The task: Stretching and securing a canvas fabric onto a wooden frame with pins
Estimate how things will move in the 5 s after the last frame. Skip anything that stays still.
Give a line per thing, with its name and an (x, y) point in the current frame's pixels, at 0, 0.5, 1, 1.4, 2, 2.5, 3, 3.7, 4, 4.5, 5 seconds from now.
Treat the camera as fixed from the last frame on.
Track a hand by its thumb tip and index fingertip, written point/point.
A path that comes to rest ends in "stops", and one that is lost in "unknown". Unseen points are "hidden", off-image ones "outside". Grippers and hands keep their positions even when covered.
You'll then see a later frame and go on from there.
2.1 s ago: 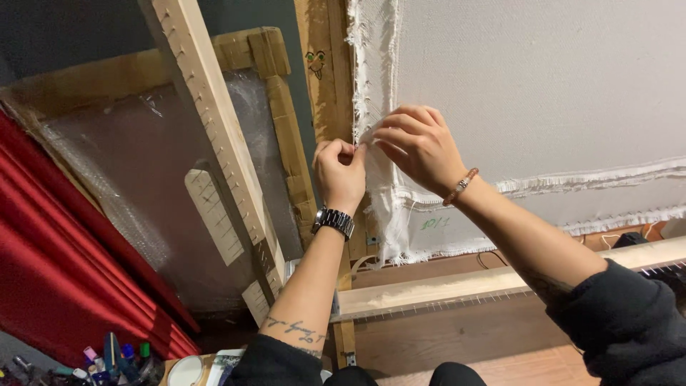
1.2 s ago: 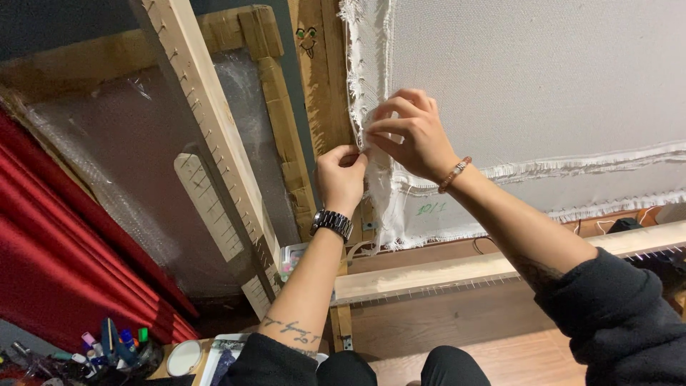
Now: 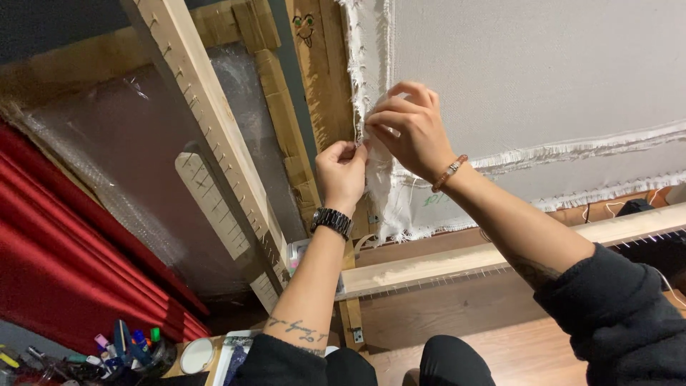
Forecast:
white frayed canvas fabric: (514, 103) (512, 101) (509, 102) (508, 108) (507, 110) (504, 111) (503, 116) (500, 120) (497, 119) (492, 125) (495, 125)
left hand: (365, 146)/(365, 147) (365, 142)/(359, 146) (371, 162)/(370, 162) (376, 161)/(374, 158) (368, 163)/(374, 166) (364, 158)/(364, 168) (380, 180)/(370, 179) (371, 182)/(375, 182) (366, 181)/(371, 185) (368, 184)/(368, 190) (370, 185)/(367, 191)
right hand: (372, 127)/(371, 125) (375, 135)/(372, 135) (375, 134)/(373, 137) (376, 136)/(374, 139) (373, 136)/(372, 138) (377, 134)/(374, 137) (377, 156)/(380, 156) (380, 167)/(383, 166) (381, 168)/(384, 166) (382, 162)/(385, 161) (387, 176)/(386, 180)

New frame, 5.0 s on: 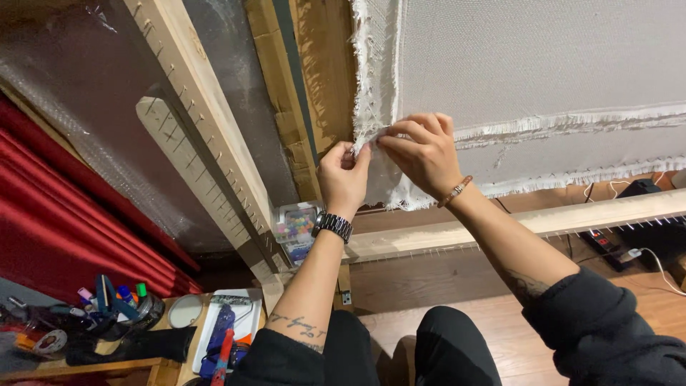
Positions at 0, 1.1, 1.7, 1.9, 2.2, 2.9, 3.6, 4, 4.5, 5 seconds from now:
white frayed canvas fabric: (517, 84) (519, 91) (520, 95) (523, 94) (524, 94) (588, 86) (552, 29) (545, 62) (549, 79) (544, 89)
left hand: (364, 148)/(361, 155) (370, 169)/(364, 171) (380, 183)/(364, 175) (371, 184)/(361, 183) (370, 188)/(365, 188) (385, 185)/(356, 172) (424, 188)/(438, 152) (414, 209)/(430, 176) (411, 243)/(408, 219) (405, 199)/(396, 206)
right hand: (384, 139)/(382, 143) (385, 153)/(388, 151) (390, 172)/(394, 166) (389, 189)/(385, 171) (386, 192)/(382, 172) (414, 211)/(414, 196) (466, 157)/(505, 122) (461, 173)/(496, 135) (450, 199)/(461, 185) (416, 204)/(415, 209)

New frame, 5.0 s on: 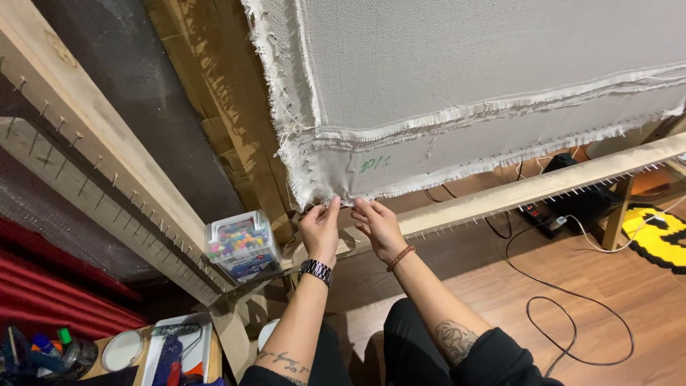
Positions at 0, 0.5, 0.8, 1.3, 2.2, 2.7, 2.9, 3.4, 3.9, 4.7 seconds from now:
white frayed canvas fabric: (459, 77) (454, 81) (451, 84) (448, 88) (441, 93) (433, 100) (430, 101) (426, 104) (420, 102) (411, 102)
left hand: (342, 198)/(336, 205) (337, 197)/(337, 204) (334, 194)/(326, 199) (330, 201)/(319, 208) (326, 208)/(316, 213) (325, 209)/(318, 212) (323, 211)/(314, 219) (324, 207)/(310, 219) (321, 210)/(312, 217) (318, 205)/(310, 212)
right hand: (356, 200)/(357, 206) (346, 196)/(349, 200) (339, 197)/(342, 203) (339, 196)/(339, 205) (333, 203)/(342, 216) (330, 203)/(337, 215) stops

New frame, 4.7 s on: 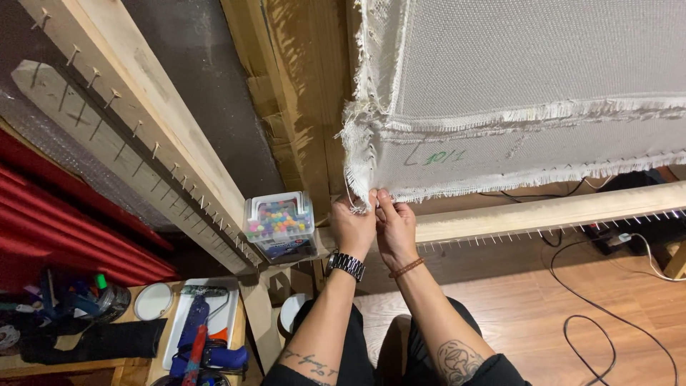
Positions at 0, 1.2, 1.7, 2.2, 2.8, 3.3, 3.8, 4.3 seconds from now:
white frayed canvas fabric: (514, 88) (530, 84) (536, 75) (539, 78) (534, 81) (526, 85) (522, 85) (506, 92)
left hand: (371, 195)/(360, 201) (434, 210)/(421, 179) (450, 195)/(427, 140) (391, 198)/(400, 186) (380, 192)/(380, 190) (378, 195)/(371, 186) (381, 192)/(379, 189) (378, 190)/(379, 196)
right hand: (382, 191)/(385, 208) (400, 191)/(405, 200) (405, 192)/(408, 201) (402, 187)/(409, 199) (395, 187)/(403, 197) (393, 183)/(399, 197) (392, 182)/(397, 195) (391, 194)/(395, 208)

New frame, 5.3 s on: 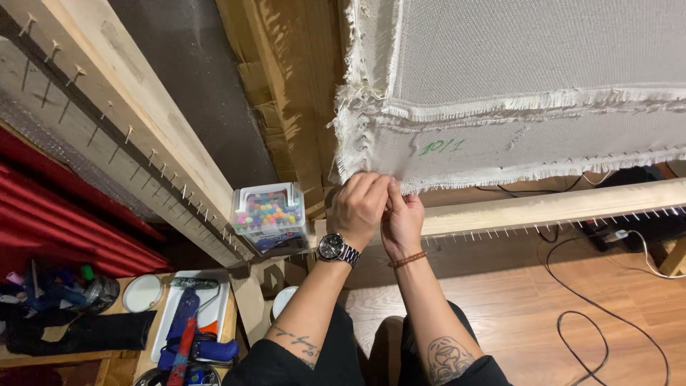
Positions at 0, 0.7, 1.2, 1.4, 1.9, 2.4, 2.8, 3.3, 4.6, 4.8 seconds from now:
white frayed canvas fabric: (510, 81) (517, 85) (506, 89) (502, 90) (511, 85) (516, 84) (518, 89) (521, 88) (526, 86) (531, 88)
left hand: (389, 183)/(389, 180) (388, 184)/(387, 186) (388, 182)/(389, 187) (389, 181)/(387, 187) (396, 180)/(389, 186) (400, 189)/(405, 182) (406, 184)/(412, 180) (404, 182)/(409, 179) (410, 189)/(414, 182) (411, 188)/(412, 185)
right hand: (391, 184)/(396, 195) (400, 181)/(401, 183) (401, 189)/(400, 188) (400, 188)/(399, 187) (401, 182)/(401, 184) (403, 185)/(409, 188) (412, 175)/(415, 182) (414, 175)/(417, 184) (418, 181)/(417, 189) (421, 183)/(427, 188)

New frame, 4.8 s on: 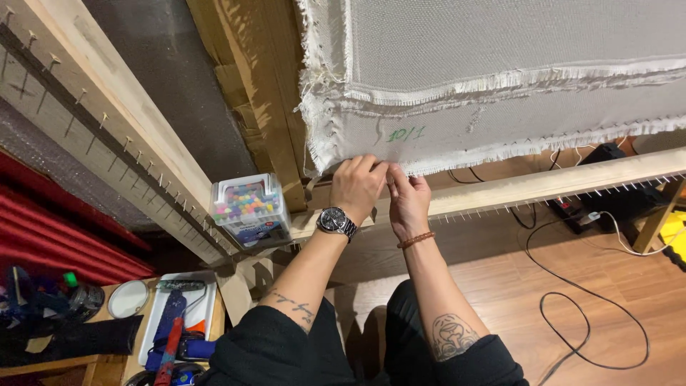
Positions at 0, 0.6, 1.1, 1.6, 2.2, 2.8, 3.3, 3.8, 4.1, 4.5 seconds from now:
white frayed canvas fabric: (482, 71) (481, 75) (477, 69) (480, 71) (479, 70) (491, 64) (494, 63) (486, 65) (489, 65) (496, 60)
left hand: (382, 172)/(383, 169) (385, 166)/(380, 174) (386, 166)/(382, 170) (394, 164)/(396, 166) (392, 163)/(394, 169) (417, 165)/(419, 164) (414, 161)/(417, 162) (412, 161)/(414, 164) (418, 161)/(421, 161) (406, 183)/(414, 165)
right hand: (392, 167)/(398, 172) (401, 168)/(403, 182) (397, 161)/(400, 178) (409, 158)/(415, 171) (410, 167)/(409, 173) (419, 166)/(427, 167) (423, 154)/(433, 173) (426, 164)/(428, 173) (426, 162)/(427, 170) (446, 175)/(447, 181)

